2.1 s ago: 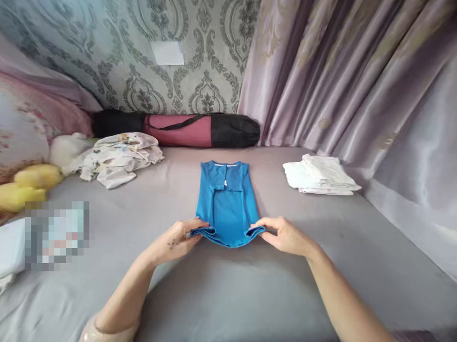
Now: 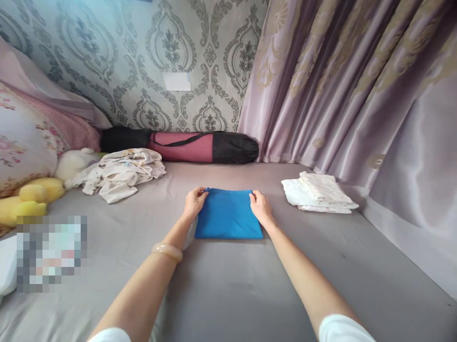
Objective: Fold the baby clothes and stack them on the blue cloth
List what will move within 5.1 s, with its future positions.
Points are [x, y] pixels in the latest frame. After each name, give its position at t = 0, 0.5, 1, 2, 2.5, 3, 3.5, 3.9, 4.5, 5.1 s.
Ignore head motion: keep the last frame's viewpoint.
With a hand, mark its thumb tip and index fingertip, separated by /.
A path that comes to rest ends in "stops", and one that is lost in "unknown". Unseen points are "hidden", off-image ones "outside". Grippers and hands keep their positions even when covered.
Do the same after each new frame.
left hand: [208, 192]/[208, 192] [208, 193]/[205, 192] [204, 216]/[196, 225] [206, 224]/[202, 219] [201, 227]/[200, 221] [220, 209]/[224, 197] [222, 207]/[220, 198] [222, 207]/[213, 196] [206, 211]/[204, 202] [190, 213]/[196, 205]
right hand: [252, 195]/[250, 195] [251, 197]/[250, 198] [258, 210]/[261, 223] [256, 223]/[257, 223] [257, 225]/[258, 225] [236, 207]/[235, 197] [226, 211]/[226, 199] [232, 205]/[238, 196] [248, 205]/[254, 195] [223, 205]/[228, 196]

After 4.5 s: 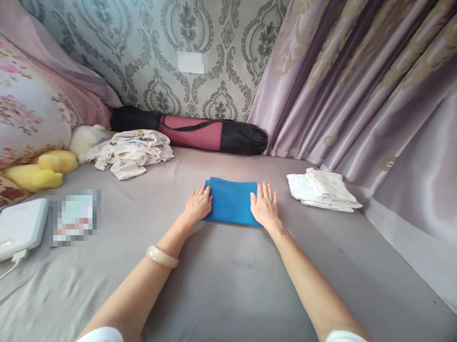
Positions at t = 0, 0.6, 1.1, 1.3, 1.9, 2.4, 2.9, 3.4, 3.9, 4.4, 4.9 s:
left hand: [212, 196]/[210, 187] [196, 197]/[202, 190] [196, 195]/[200, 188] [202, 193]/[205, 186] [227, 194]/[220, 185] unknown
right hand: [253, 194]/[259, 185] [229, 192]/[234, 185] [205, 195]/[209, 185] [223, 187]/[224, 179] [243, 190]/[248, 182] [240, 203]/[243, 193] unknown

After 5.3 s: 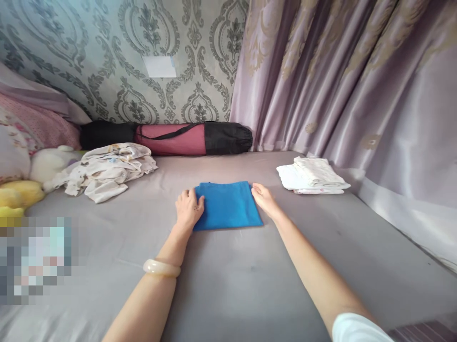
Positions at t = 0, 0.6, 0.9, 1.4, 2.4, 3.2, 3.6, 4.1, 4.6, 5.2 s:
blue baby shirt: [227, 205] [224, 205] [223, 205] [222, 204] [335, 230] [335, 228] [348, 227] [348, 226] [341, 221] [341, 221]
left hand: [202, 196]/[194, 189] [203, 201]/[196, 211] [205, 200]/[199, 208] [212, 199]/[207, 202] [314, 226]/[299, 212] [327, 252]/[334, 242] [323, 253]/[328, 241] [321, 253]/[324, 241] [317, 248]/[321, 239] [316, 249]/[320, 240]
right hand: [253, 189]/[251, 184] [249, 201]/[252, 207] [247, 201]/[248, 202] [248, 202]/[248, 189] [372, 223]/[355, 211] [379, 227]/[356, 211] [393, 229]/[369, 212] [390, 227]/[370, 215] [324, 215]/[322, 203] [357, 212]/[360, 204]

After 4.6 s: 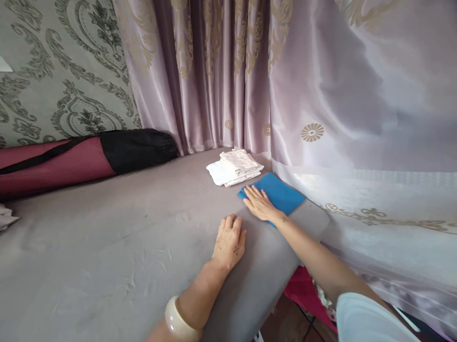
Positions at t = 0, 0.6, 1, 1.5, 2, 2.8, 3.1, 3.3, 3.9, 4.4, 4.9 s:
white lion-print baby shirt: [6, 215] [6, 215] [6, 215] [6, 215] [6, 215] outside outside outside outside outside outside
left hand: [242, 230]/[244, 220] [242, 231]/[244, 222] [242, 231]/[244, 223] [212, 238]/[214, 229] [137, 231]/[142, 227] outside outside outside outside unknown
right hand: [246, 198]/[245, 187] [266, 186]/[269, 178] [277, 185]/[281, 180] [262, 182]/[265, 176] [180, 213]/[177, 203] [160, 223]/[161, 214] [159, 223]/[163, 213] [159, 224]/[162, 213] [159, 224]/[163, 213] [162, 223]/[163, 213] [92, 246]/[98, 230]

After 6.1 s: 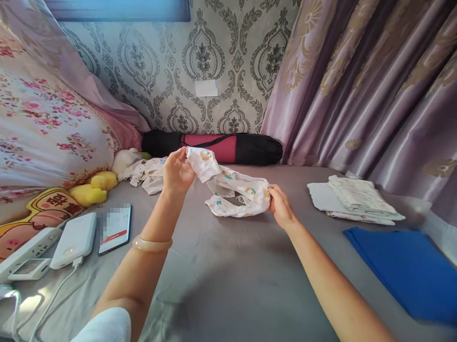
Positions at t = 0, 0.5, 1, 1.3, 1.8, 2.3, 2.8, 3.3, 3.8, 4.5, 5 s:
white lion-print baby shirt: [232, 185] [244, 205] [244, 207] [244, 208] [250, 209] [246, 203] [249, 187] [259, 174] [249, 179] [248, 168] [252, 175]
left hand: [183, 149]/[187, 150] [200, 189]/[198, 190] [196, 205]/[197, 200] [210, 193]/[213, 190] [237, 202]/[240, 199] [226, 191]/[223, 194] [227, 160]/[222, 162] [219, 137]/[216, 137] [226, 142]/[224, 142] [219, 134]/[217, 137] [225, 133]/[222, 137]
right hand: [268, 188]/[264, 190] [269, 186]/[268, 193] [272, 190]/[272, 193] [271, 191]/[269, 194] [276, 192]/[269, 196] [277, 201]/[272, 187] [295, 168]/[288, 163] [298, 148]/[295, 145] [284, 161]/[283, 158] [281, 151]/[282, 147] [288, 141]/[289, 142]

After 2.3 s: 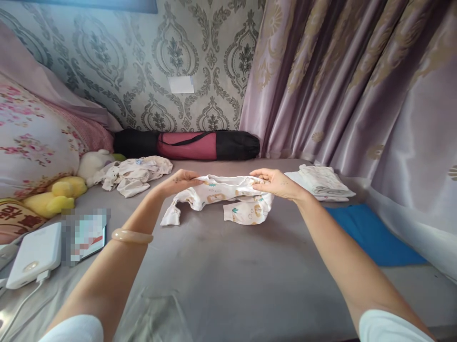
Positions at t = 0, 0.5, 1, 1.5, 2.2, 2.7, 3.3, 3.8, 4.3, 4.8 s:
white lion-print baby shirt: [225, 193] [226, 177] [234, 164] [225, 170] [225, 160] [228, 166] [230, 163] [229, 160] [228, 165] [231, 160]
left hand: [205, 184]/[204, 187] [203, 153]/[199, 156] [193, 132]/[191, 132] [200, 136]/[199, 136] [193, 129]/[193, 132] [199, 127]/[197, 131] [203, 122]/[202, 125] [201, 126]/[199, 127] unknown
right hand: [252, 188]/[248, 176] [265, 157]/[260, 154] [266, 139]/[264, 137] [254, 151]/[254, 149] [252, 142]/[254, 139] [257, 133]/[259, 134] [262, 138]/[258, 138] [262, 140]/[258, 141] [261, 136]/[260, 137] [270, 131]/[270, 131]

